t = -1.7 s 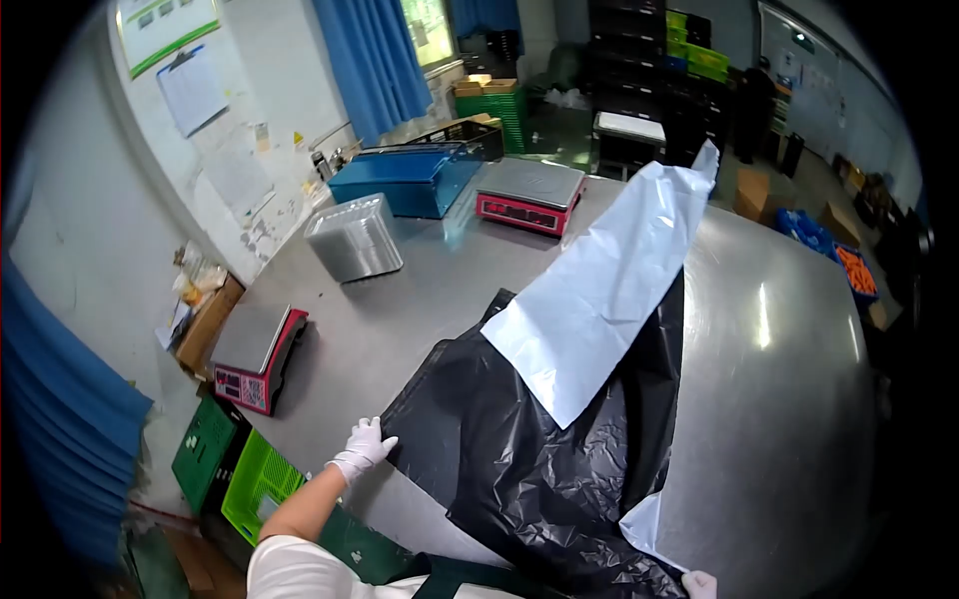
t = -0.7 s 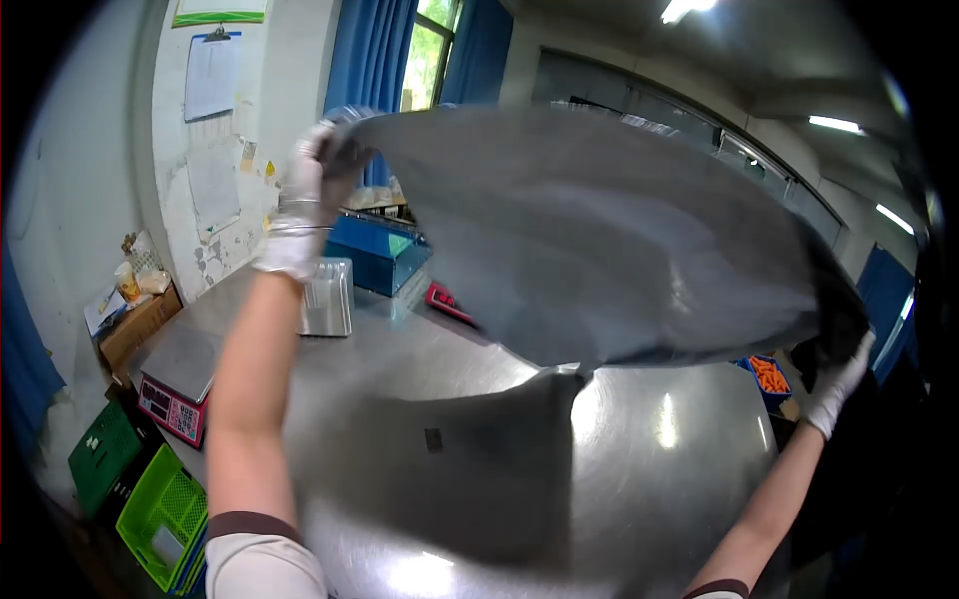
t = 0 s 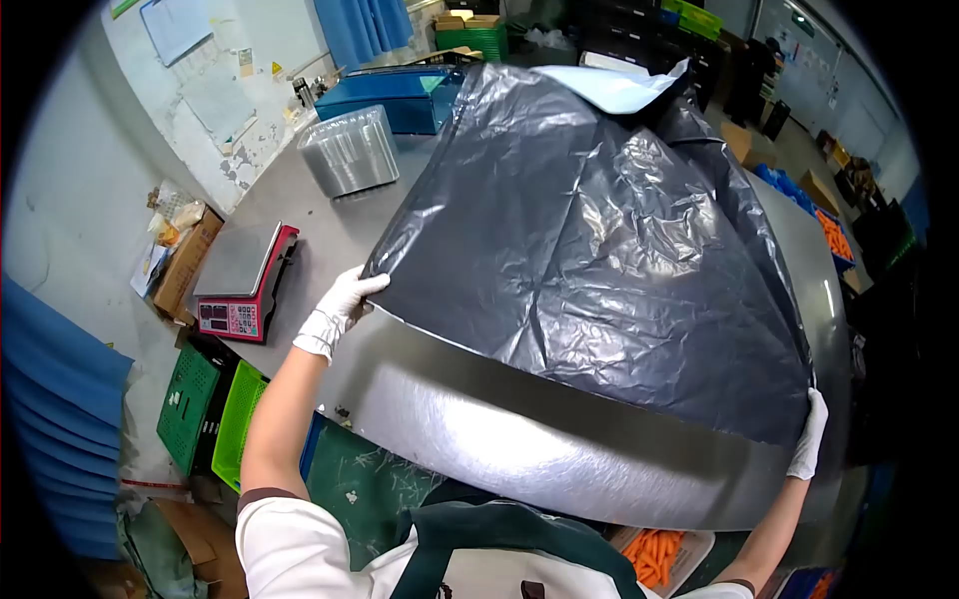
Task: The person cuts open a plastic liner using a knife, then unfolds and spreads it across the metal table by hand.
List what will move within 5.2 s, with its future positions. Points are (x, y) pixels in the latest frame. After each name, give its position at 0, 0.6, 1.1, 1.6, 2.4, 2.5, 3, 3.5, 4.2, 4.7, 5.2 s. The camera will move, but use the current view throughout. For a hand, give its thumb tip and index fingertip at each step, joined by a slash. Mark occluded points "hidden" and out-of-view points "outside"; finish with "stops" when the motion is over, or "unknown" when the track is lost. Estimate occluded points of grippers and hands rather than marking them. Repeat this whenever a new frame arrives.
black and pale blue plastic liner: (602, 240) (592, 325) (606, 333) (599, 329) (600, 342) (601, 343) (589, 320) (570, 317) (558, 278) (550, 275) (561, 291)
left hand: (387, 276)/(389, 270) (377, 384)/(380, 381) (359, 400)/(359, 403) (361, 418)/(360, 420) (355, 414)/(355, 416) (356, 414)/(354, 415) (357, 423)/(345, 420) (348, 354)/(340, 346) (469, 231)/(451, 227) (454, 201)/(449, 198) (452, 211)/(449, 206)
right hand: (810, 386)/(801, 387) (734, 452)/(733, 463) (727, 462)/(726, 471) (724, 474)/(722, 487) (711, 497)/(711, 508) (710, 497)/(709, 507) (706, 500)/(713, 510) (728, 509)/(737, 505) (534, 295)/(542, 292) (525, 368)/(529, 355) (472, 416)/(477, 393)

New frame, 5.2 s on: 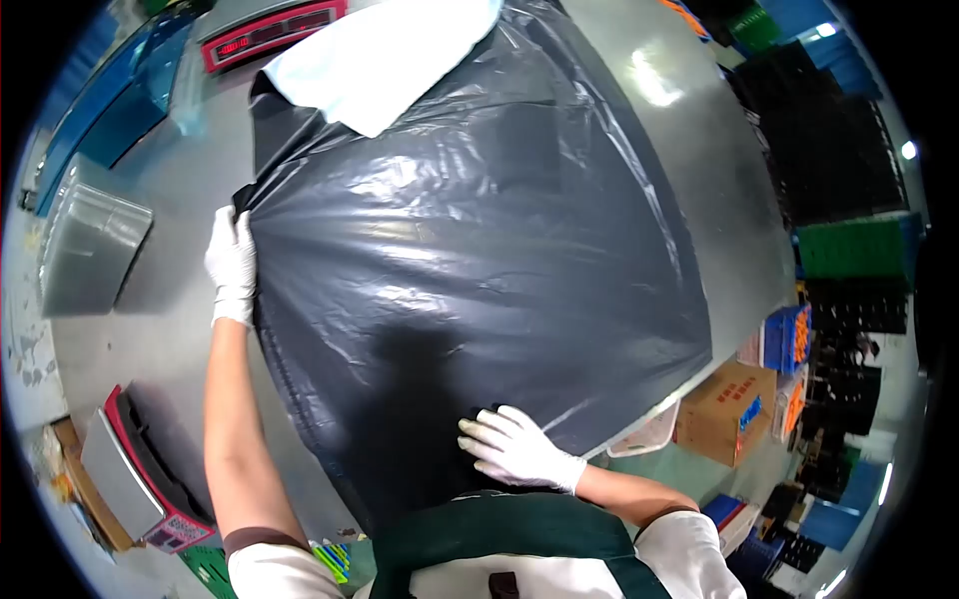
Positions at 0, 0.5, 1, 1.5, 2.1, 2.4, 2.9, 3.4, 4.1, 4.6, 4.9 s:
black and pale blue plastic liner: (457, 225) (487, 237) (483, 240) (485, 243) (506, 259) (521, 260) (498, 263) (479, 275) (434, 289) (436, 304) (439, 287)
left hand: (242, 213)/(234, 208) (239, 215)/(233, 210) (238, 216)/(232, 214) (248, 207)/(216, 186) (499, 479)/(517, 446) (508, 492)/(522, 472) (537, 515)/(551, 488) (362, 512)/(331, 506) (377, 525)/(373, 529) (322, 555)/(307, 553) (315, 565)/(295, 559)
right hand: (479, 464)/(464, 439) (525, 474)/(507, 455) (545, 455)/(508, 429) (542, 261)/(528, 219) (580, 456)/(549, 441) (610, 455)/(591, 452) (608, 468)/(579, 463) (445, 524)/(407, 488) (423, 400)/(421, 344) (383, 569)/(341, 552) (320, 383)/(322, 320)

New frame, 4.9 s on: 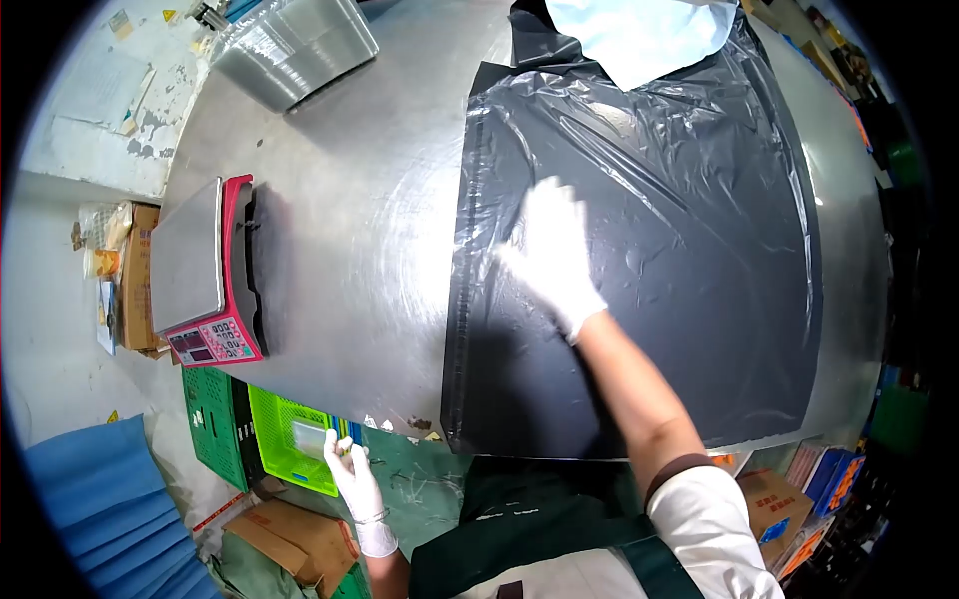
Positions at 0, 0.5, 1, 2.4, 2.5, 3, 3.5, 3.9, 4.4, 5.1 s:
black and pale blue plastic liner: (637, 225) (641, 224) (638, 222) (772, 268) (768, 263) (755, 230) (704, 196) (701, 186) (695, 175) (737, 177)
left hand: (353, 447)/(333, 431) (449, 446)/(462, 451) (440, 451)/(428, 448) (644, 363)/(645, 309) (674, 323)/(680, 273) (690, 339)/(694, 293) (715, 404)/(722, 367) (642, 453)/(656, 423) (691, 298)/(699, 254) (701, 287)/(703, 244)
right hand: (503, 247)/(541, 187) (547, 323)/(544, 284) (511, 373)/(529, 303) (788, 400)/(805, 387) (744, 362)/(762, 323) (800, 379)/(822, 366) (760, 376)/(782, 342) (823, 388)/(836, 384) (802, 226)/(818, 218) (799, 194)/(808, 194)

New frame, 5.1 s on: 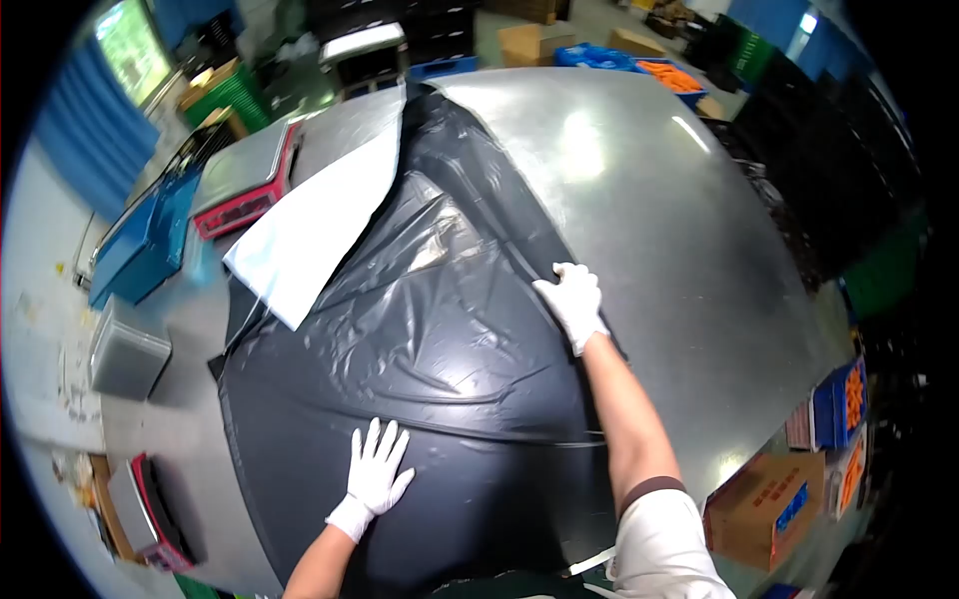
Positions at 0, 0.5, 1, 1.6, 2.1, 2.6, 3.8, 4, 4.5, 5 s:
black and pale blue plastic liner: (420, 344) (457, 342) (447, 337) (442, 322) (445, 314) (449, 317) (446, 347) (451, 348) (463, 353) (460, 349)
left hand: (414, 472)/(403, 433) (408, 475)/(396, 433) (362, 368)/(358, 352) (360, 280)/(353, 267) (348, 270)/(346, 269) (341, 269)/(340, 268) (282, 287)/(281, 289) (275, 284)/(274, 285) (288, 267)/(287, 269) (311, 259)/(305, 247)
right hand: (539, 283)/(561, 267) (541, 265)/(561, 270) (541, 286)/(562, 275) (551, 265)/(568, 258) (552, 264)/(570, 255) (553, 268)/(568, 262) (568, 284)/(582, 306) (578, 318)/(602, 340) (583, 302)/(583, 301) (601, 304)/(620, 279)

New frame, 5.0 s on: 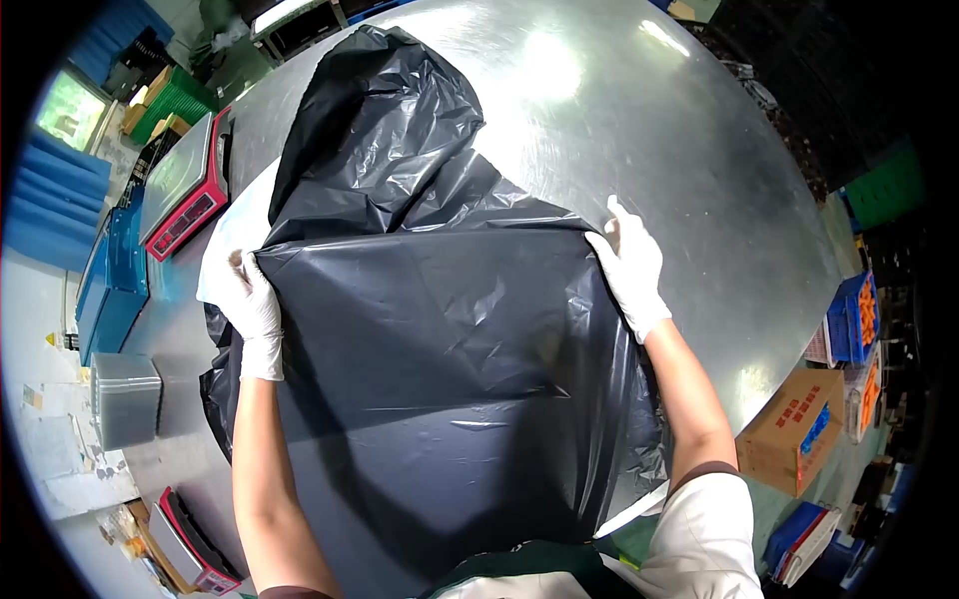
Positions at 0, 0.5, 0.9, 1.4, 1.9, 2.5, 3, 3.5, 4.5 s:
black and pale blue plastic liner: (427, 322) (414, 336) (401, 334) (426, 332) (468, 345) (513, 386) (507, 384) (482, 379) (382, 403)
left hand: (246, 258)/(237, 247) (443, 495)/(444, 452) (325, 391)/(302, 345) (383, 414)/(358, 364) (493, 389)/(476, 337) (584, 399)/(582, 349) (677, 497)/(692, 458) (577, 487)/(571, 440) (501, 568)/(507, 548)
right hand: (592, 237)/(611, 204) (471, 506)/(434, 475) (503, 313)/(500, 265) (490, 383)/(501, 330) (687, 440)/(705, 425) (705, 455)/(703, 455) (716, 446)/(721, 436) (530, 383)/(552, 336) (669, 452)/(704, 429)

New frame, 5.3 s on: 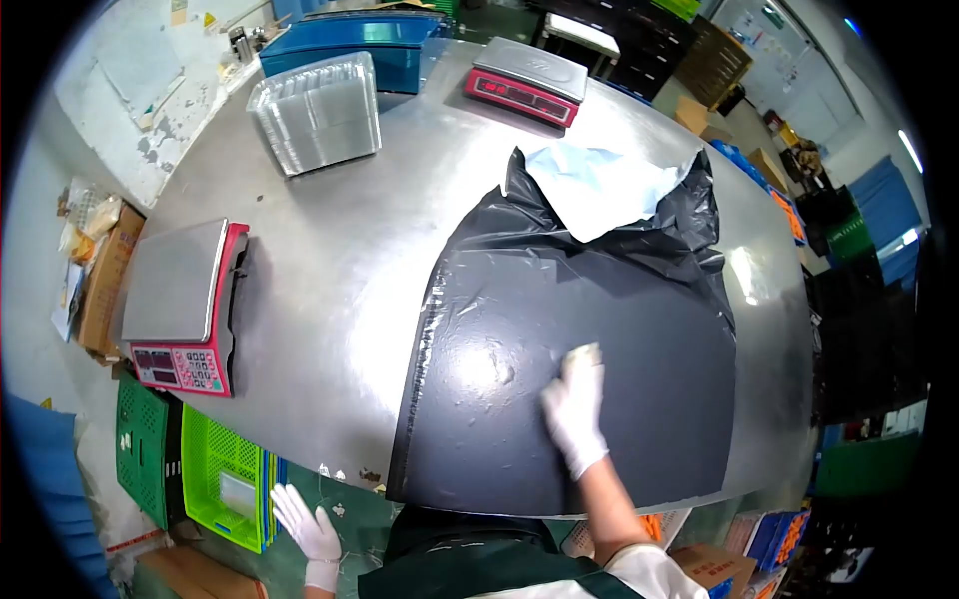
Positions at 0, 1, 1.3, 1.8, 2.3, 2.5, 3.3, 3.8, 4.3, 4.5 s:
black and pale blue plastic liner: (577, 329) (600, 317) (617, 297) (614, 252) (596, 248) (598, 214) (609, 236) (622, 253) (662, 292) (671, 294)
left hand: (319, 507)/(285, 486) (459, 439)/(461, 397) (517, 412)/(551, 387) (531, 231)/(538, 217) (551, 123)/(548, 122) (555, 75)/(552, 73) (515, 271)/(530, 241) (503, 235)/(514, 204) (579, 392)/(607, 379) (625, 331)/(642, 306)
right hand: (551, 386)/(563, 361) (452, 507)/(435, 484) (581, 396)/(564, 360) (598, 296)/(587, 261) unknown

